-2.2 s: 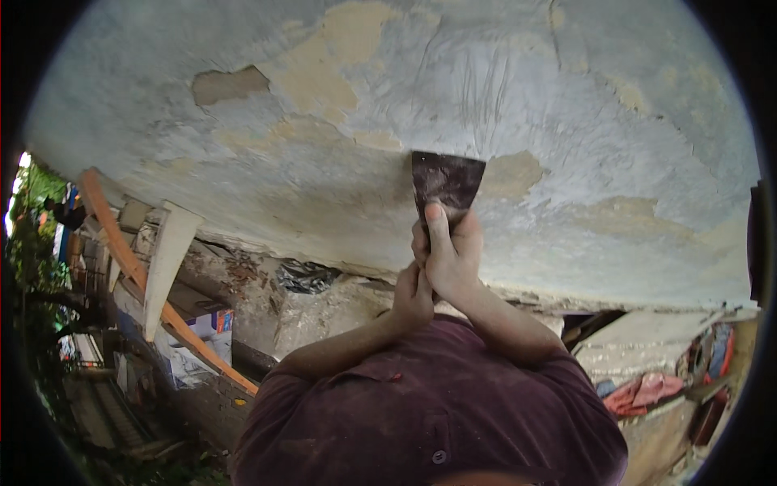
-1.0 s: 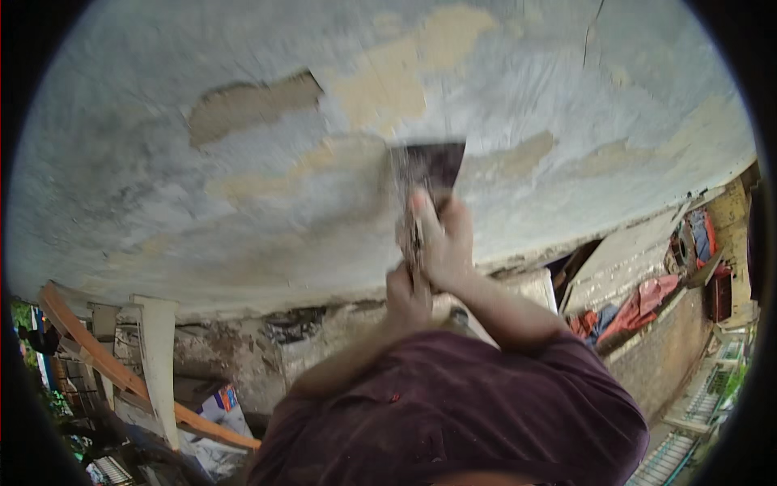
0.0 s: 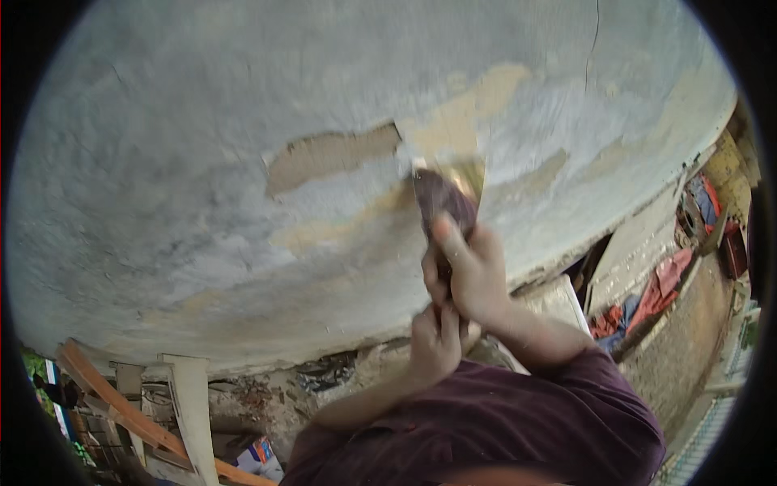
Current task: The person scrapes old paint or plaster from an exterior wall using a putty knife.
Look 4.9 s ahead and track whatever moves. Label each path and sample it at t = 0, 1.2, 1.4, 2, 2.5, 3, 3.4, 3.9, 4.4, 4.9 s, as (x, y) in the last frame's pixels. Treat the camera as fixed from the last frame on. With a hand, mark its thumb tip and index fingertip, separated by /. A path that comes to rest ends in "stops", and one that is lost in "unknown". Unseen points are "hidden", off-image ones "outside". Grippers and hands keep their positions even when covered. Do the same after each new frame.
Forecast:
putty knife with dark red handle: (448, 225) (531, 304) (508, 309) (447, 282) (449, 309) (488, 299) (479, 234) (495, 223) (495, 226) (482, 230)
left hand: (448, 295)/(461, 301) (531, 319)/(539, 313) (511, 314)/(522, 312) (452, 294)/(461, 285) (457, 318)/(467, 309) (456, 291)/(455, 286) (582, 277)/(564, 221) (538, 241)/(565, 171) (555, 237)/(582, 168) (560, 242)/(580, 168)
right hand: (443, 210)/(438, 268) (524, 337)/(522, 339) (538, 337)/(526, 332) (522, 311)/(514, 305) (472, 342)/(468, 335) (506, 327)/(497, 312) (522, 288)/(502, 274) (504, 254)/(499, 266) (502, 257)/(493, 259) (494, 262)/(485, 273)

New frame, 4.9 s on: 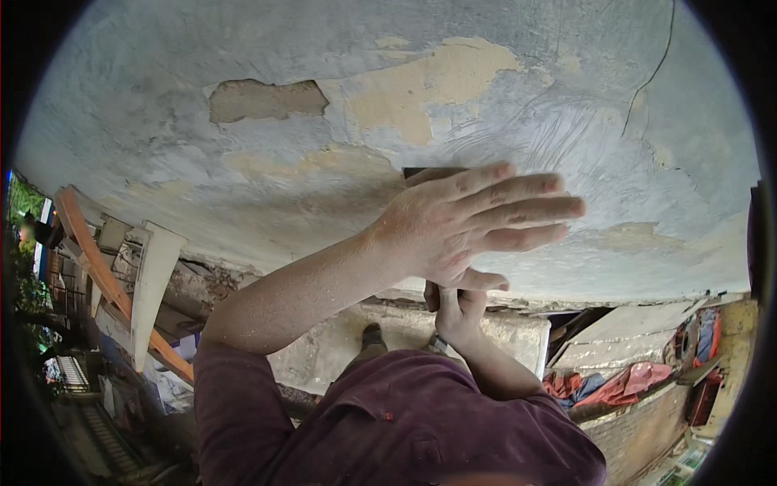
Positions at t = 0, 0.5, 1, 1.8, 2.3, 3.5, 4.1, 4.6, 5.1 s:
putty knife with dark red handle: (442, 231) (443, 186) (419, 273) (410, 243) (401, 188) (406, 154) (435, 288) (450, 226) (459, 214)
right hand: (444, 270)/(435, 275) (440, 258)/(430, 262) (438, 255)/(427, 256) (379, 361)/(397, 307) (340, 268)/(383, 230) (342, 209)/(377, 197) (425, 305)/(417, 293) (446, 225)/(439, 235) (458, 210)/(446, 229)

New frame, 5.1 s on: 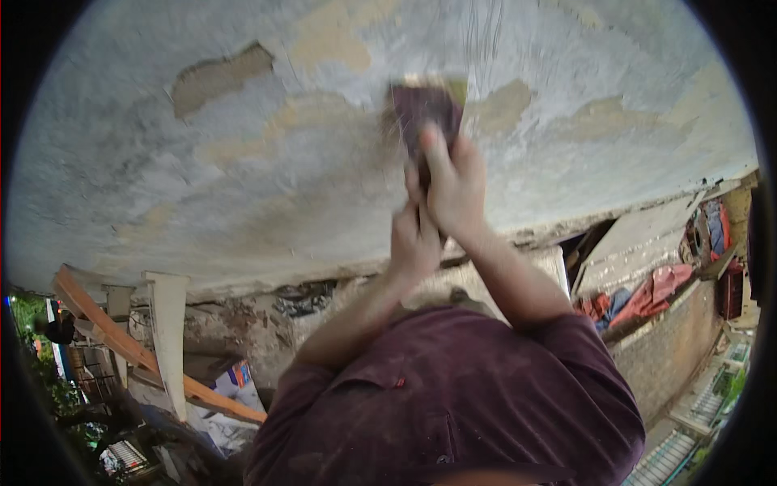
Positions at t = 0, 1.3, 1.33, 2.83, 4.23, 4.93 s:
putty knife with dark red handle: (427, 141) (416, 153) (422, 159) (409, 148) (395, 139) (370, 154)
left hand: (426, 200)/(438, 197) (420, 202)/(427, 189) (421, 205)/(430, 195) (416, 197)/(441, 215) (404, 209)/(432, 232) (375, 213)/(414, 248)
right hand: (423, 132)/(420, 156) (411, 145)/(410, 158) (412, 150)/(413, 162) (398, 137)/(399, 159) (380, 112)/(382, 182) (342, 117)/(350, 172)

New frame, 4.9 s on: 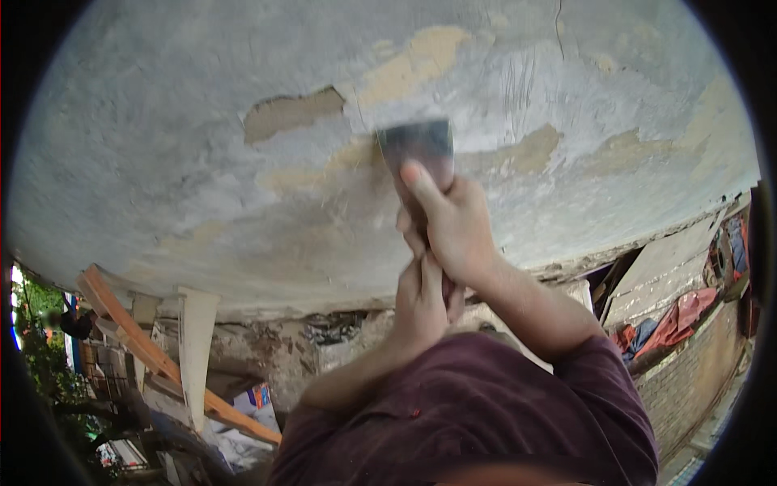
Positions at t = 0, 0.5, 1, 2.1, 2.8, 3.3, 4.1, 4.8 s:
putty knife with dark red handle: (424, 190) (414, 179) (387, 157) (436, 158) (409, 164) (411, 170) (394, 172) (437, 161)
left hand: (426, 243)/(457, 277) (409, 221)/(440, 258) (388, 214)/(426, 249) (428, 213)/(478, 244) (416, 224)/(465, 265) (411, 225)/(463, 265) (393, 231)/(444, 272) (428, 226)/(476, 275)
right hand: (402, 155)/(406, 205) (396, 141)/(395, 188) (384, 124)/(378, 154) (431, 130)/(431, 171) (398, 137)/(402, 179) (397, 149)/(401, 193) (369, 139)/(387, 194) (428, 125)/(423, 181)

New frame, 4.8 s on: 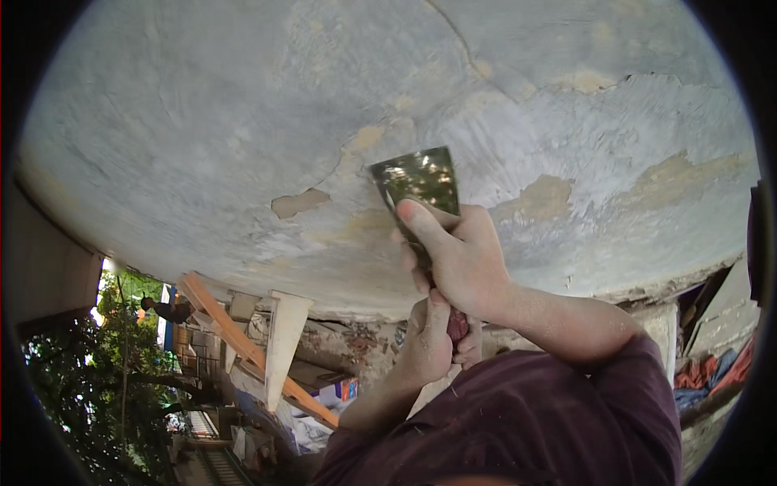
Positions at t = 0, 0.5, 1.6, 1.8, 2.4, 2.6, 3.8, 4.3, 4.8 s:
putty knife with dark red handle: (427, 224) (404, 190) (423, 229) (425, 223) (421, 241) (423, 238) (389, 334) (356, 364) (339, 343)
left hand: (425, 280)/(475, 324) (411, 245)/(461, 287) (426, 273)/(469, 311) (425, 266)/(450, 292) (426, 288)/(450, 297) (422, 279)/(442, 274) (401, 348)/(405, 354) (373, 367)/(380, 375) (352, 353)/(357, 359)
right hand: (400, 201)/(405, 249) (381, 163)/(393, 217) (392, 210)/(403, 244) (400, 202)/(404, 227) (398, 246)/(407, 271) (405, 235)/(403, 262) (505, 321)/(514, 326) (519, 313)/(529, 314) (499, 322)/(508, 328)

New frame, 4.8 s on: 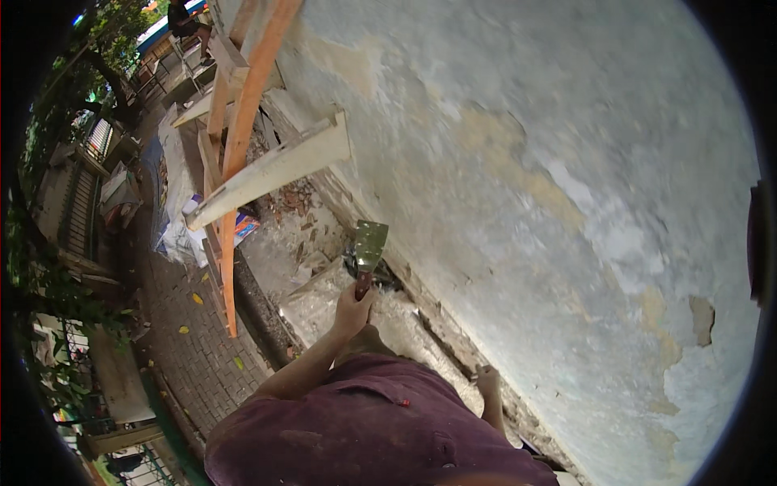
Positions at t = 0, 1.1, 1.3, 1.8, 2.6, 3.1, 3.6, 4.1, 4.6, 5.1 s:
putty knife with dark red handle: (367, 260) (319, 244) (337, 239) (369, 222) (374, 149) (378, 143) (381, 131) (387, 128) (382, 133) (387, 122)
left hand: (373, 287)/(370, 296) (328, 268)/(326, 277) (341, 264)/(338, 273) (357, 244)/(361, 254) (359, 165)/(367, 177) (362, 159)/(369, 180) (364, 149)/(366, 171) (372, 148)/(374, 170) (369, 148)/(379, 164) (369, 138)/(381, 154)
right hand: (477, 365)/(475, 374) (461, 357)/(461, 362) (459, 350)/(458, 356) (409, 259)/(405, 265) (373, 136)/(362, 146) (376, 129)/(368, 137) (376, 118)/(366, 128) (383, 113)/(370, 124) (380, 118)/(368, 131) (384, 107)/(370, 125)

